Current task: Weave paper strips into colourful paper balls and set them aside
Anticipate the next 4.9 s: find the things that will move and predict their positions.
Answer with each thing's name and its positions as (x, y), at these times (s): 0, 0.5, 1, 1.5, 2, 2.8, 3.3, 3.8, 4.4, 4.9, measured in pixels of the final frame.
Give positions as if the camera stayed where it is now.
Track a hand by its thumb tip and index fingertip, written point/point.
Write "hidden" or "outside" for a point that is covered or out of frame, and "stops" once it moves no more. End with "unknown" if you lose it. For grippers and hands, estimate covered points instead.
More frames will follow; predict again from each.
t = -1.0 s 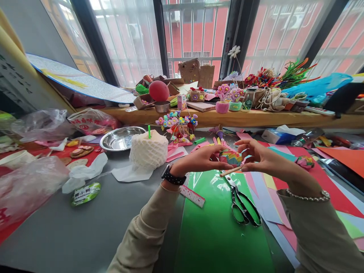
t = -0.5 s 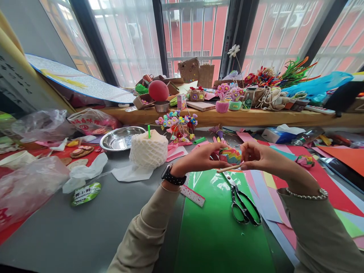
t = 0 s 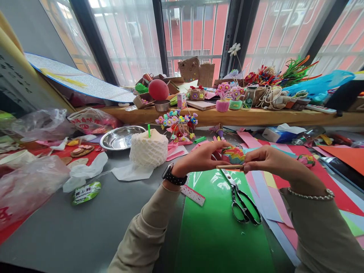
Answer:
multicoloured woven paper ball: (233, 155) (231, 155) (227, 149) (228, 147) (225, 135) (226, 135) (230, 130) (231, 132) (237, 164) (238, 175)
thin wooden stick: (232, 167) (229, 168) (264, 135) (275, 142) (291, 136) (261, 143) (244, 169) (261, 162) (307, 165) (282, 152)
left hand: (233, 167)/(234, 150) (229, 168)/(233, 149) (227, 162)/(228, 142) (228, 163)/(234, 137) (219, 139)/(216, 147) (223, 142)/(214, 131) (233, 148)/(234, 144) (234, 149)/(234, 150) (237, 158)/(234, 156) (235, 161)/(234, 157)
right hand: (240, 169)/(244, 173) (238, 168)/(248, 171) (237, 159)/(246, 161) (234, 157)/(239, 161) (240, 144)/(242, 135) (237, 143)/(239, 149) (238, 145)/(241, 149) (237, 147)/(239, 144) (244, 156)/(242, 155) (238, 158)/(237, 156)

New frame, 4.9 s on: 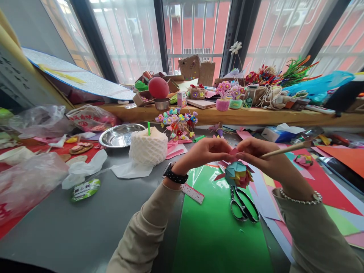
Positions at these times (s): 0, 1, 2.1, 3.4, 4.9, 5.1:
multicoloured woven paper ball: (237, 173) (233, 164) (231, 163) (229, 156) (224, 146) (227, 145)
thin wooden stick: (282, 151) (262, 161) (257, 153) (252, 145) (268, 142) (277, 141)
left hand: (234, 159)/(234, 156) (233, 153)/(225, 152) (233, 154)/(230, 148) (235, 160)/(234, 151) (228, 143)/(225, 138) (227, 143)/(226, 135)
right hand: (237, 156)/(236, 155) (235, 151)/(234, 151) (234, 151)/(232, 149) (235, 148)/(234, 148) (239, 144)/(229, 136) (244, 141)/(233, 133)

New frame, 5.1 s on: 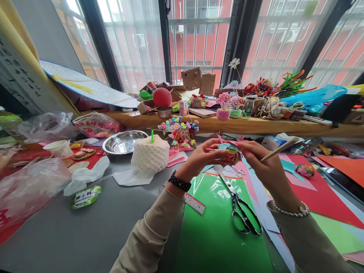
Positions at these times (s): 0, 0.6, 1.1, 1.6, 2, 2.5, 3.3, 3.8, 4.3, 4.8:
multicoloured woven paper ball: (228, 154) (228, 155) (229, 161) (229, 147) (233, 144) (228, 146) (229, 141) (230, 143) (226, 145) (225, 145)
thin wooden stick: (276, 152) (278, 164) (274, 148) (295, 151) (294, 166) (292, 192) (276, 174) (276, 171) (282, 161) (286, 149)
left hand: (228, 153)/(227, 144) (230, 153)/(229, 143) (228, 150)/(225, 147) (236, 163)/(226, 133) (241, 168)/(230, 129) (238, 160)/(232, 131) (230, 153)/(230, 128) (227, 152)/(229, 131) (236, 164)/(227, 131) (234, 158)/(227, 134)
right hand: (244, 151)/(234, 143) (248, 155)/(234, 148) (239, 154)/(235, 145) (244, 151)/(249, 138) (244, 154)/(250, 153) (241, 160)/(245, 150) (237, 158)/(242, 136) (241, 153)/(242, 137) (241, 154)/(241, 141) (281, 153)/(247, 137)

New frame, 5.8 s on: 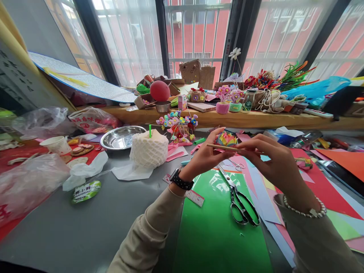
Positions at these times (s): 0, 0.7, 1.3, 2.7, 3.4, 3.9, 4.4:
right hand: (241, 152)/(237, 150) (237, 156)/(241, 156) (244, 154)/(236, 156) (241, 153)/(236, 152) (239, 151)/(237, 153) (237, 153)/(245, 149) (236, 154)/(237, 155)

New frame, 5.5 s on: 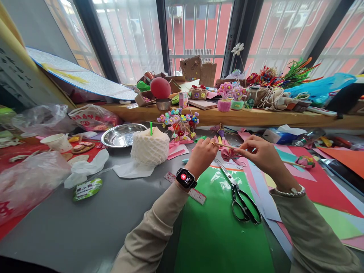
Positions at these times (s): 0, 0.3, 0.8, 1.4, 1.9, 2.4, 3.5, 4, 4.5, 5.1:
thin wooden stick: (229, 148) (231, 148) (231, 151) (230, 150) (232, 153) (232, 152) (234, 152) stops
left hand: (215, 150)/(217, 144) (215, 148)/(215, 142) (227, 153)/(227, 153) (226, 153)/(225, 154) (227, 154)/(226, 155) (227, 152)/(225, 153) (226, 151)/(225, 150) (225, 151)/(224, 152) stops
right hand: (235, 149)/(240, 153) (234, 149)/(241, 154) (227, 152)/(234, 157) (227, 152)/(232, 156) (231, 154)/(232, 157) (229, 153)/(232, 157) (229, 152)/(232, 155) (228, 152)/(230, 155) stops

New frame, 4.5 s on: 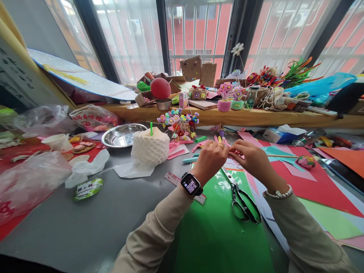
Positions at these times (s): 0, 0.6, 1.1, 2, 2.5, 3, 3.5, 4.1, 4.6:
thin wooden stick: (234, 152) (235, 152) (234, 152) (240, 152) (245, 161) (251, 145) (253, 145) (263, 140) (279, 136)
left hand: (224, 151)/(223, 153) (224, 149)/(223, 152) (226, 149)/(222, 150) (222, 144)/(225, 139) (224, 145)/(226, 135) (232, 153)/(232, 137) (233, 156)/(230, 137) (232, 156)/(229, 135) (232, 152)/(230, 135)
right hand: (228, 153)/(230, 155) (228, 152)/(230, 152) (229, 151)/(231, 151) (233, 153)/(233, 149) (235, 154)/(231, 151) (236, 149)/(235, 152) (240, 146)/(240, 151) (251, 140)/(249, 147) (263, 136)/(259, 143)

